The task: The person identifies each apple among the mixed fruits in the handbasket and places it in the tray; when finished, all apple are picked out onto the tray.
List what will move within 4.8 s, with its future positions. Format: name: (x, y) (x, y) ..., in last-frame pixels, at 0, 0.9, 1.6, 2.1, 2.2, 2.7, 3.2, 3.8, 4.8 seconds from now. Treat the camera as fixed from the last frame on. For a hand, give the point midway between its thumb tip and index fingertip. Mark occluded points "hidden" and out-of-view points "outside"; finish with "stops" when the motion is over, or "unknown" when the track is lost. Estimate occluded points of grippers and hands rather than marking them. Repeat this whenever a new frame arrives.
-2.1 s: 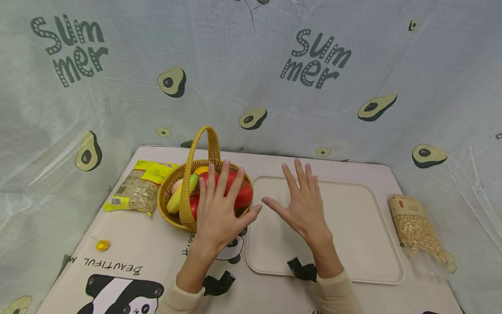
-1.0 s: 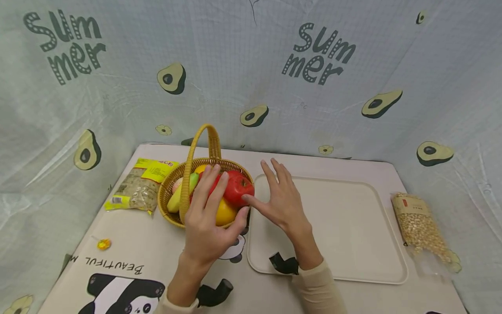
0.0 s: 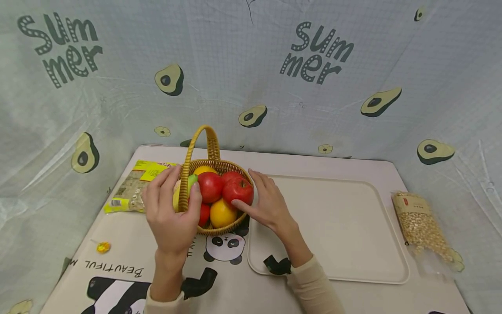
red apple: (238, 192) (238, 192) (239, 190) (249, 183) (252, 181) (268, 174) (271, 177) (269, 180) (268, 183)
left hand: (184, 175) (185, 172) (186, 172) (185, 173) (185, 173) (173, 174) (150, 176) (150, 197) (163, 213)
right hand: (238, 185) (233, 189) (234, 189) (245, 182) (248, 180) (265, 173) (266, 176) (265, 179) (264, 182)

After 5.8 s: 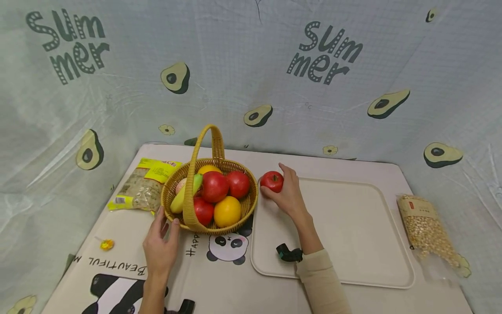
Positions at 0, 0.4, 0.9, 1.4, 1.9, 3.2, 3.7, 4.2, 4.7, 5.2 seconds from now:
red apple: (214, 187) (214, 187) (214, 187) (214, 187) (214, 187) (212, 187) (217, 185) (226, 186) (240, 186) (259, 187)
right hand: (267, 176) (260, 174) (245, 173) (227, 175) (211, 182) (204, 188) (209, 186) (219, 184) (233, 185) (252, 186)

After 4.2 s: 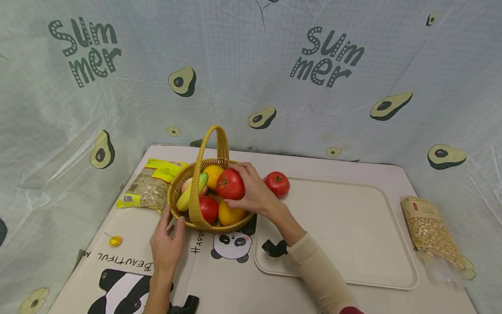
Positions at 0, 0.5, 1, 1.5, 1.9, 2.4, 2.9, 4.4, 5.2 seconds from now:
red apple: (231, 185) (244, 185) (262, 186) (282, 179) (296, 178) (306, 179) (308, 182) (308, 185) (307, 187)
right hand: (223, 183) (238, 184) (256, 185) (276, 177) (290, 174) (302, 175) (304, 180) (305, 181) (308, 176)

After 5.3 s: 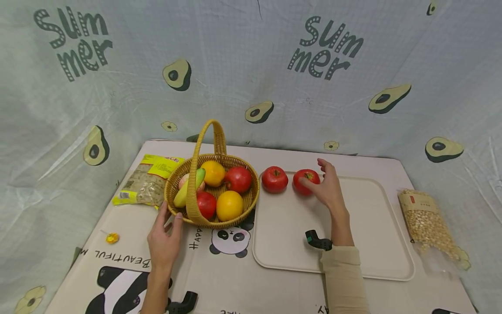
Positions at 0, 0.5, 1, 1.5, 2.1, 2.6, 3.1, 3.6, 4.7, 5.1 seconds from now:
right hand: (306, 169) (300, 161) (283, 157) (263, 160) (242, 169) (234, 177) (233, 180) (231, 182) (235, 178) (238, 179)

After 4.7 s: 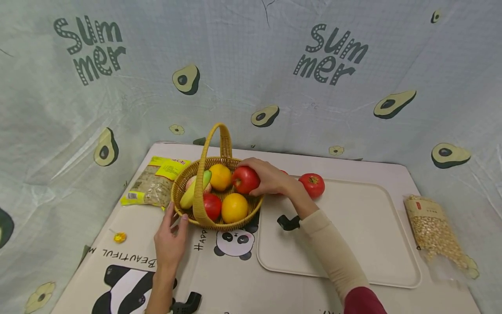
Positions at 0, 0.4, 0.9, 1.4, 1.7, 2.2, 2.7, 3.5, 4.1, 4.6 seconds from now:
red apple: (246, 180) (248, 180) (258, 185) (270, 191) (278, 190) (298, 183) (324, 178) (339, 179) (342, 184) (341, 186)
right hand: (240, 180) (243, 181) (254, 187) (267, 192) (273, 193) (293, 186) (320, 178) (337, 177) (341, 184) (340, 186)

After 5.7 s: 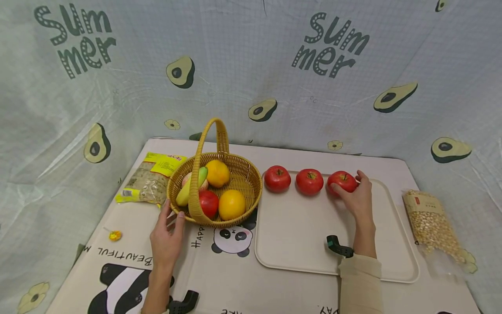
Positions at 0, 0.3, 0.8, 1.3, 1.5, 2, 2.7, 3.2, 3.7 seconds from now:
right hand: (344, 177) (345, 176) (347, 169) (338, 160) (329, 157) (306, 153) (282, 156) (268, 160) (258, 166)

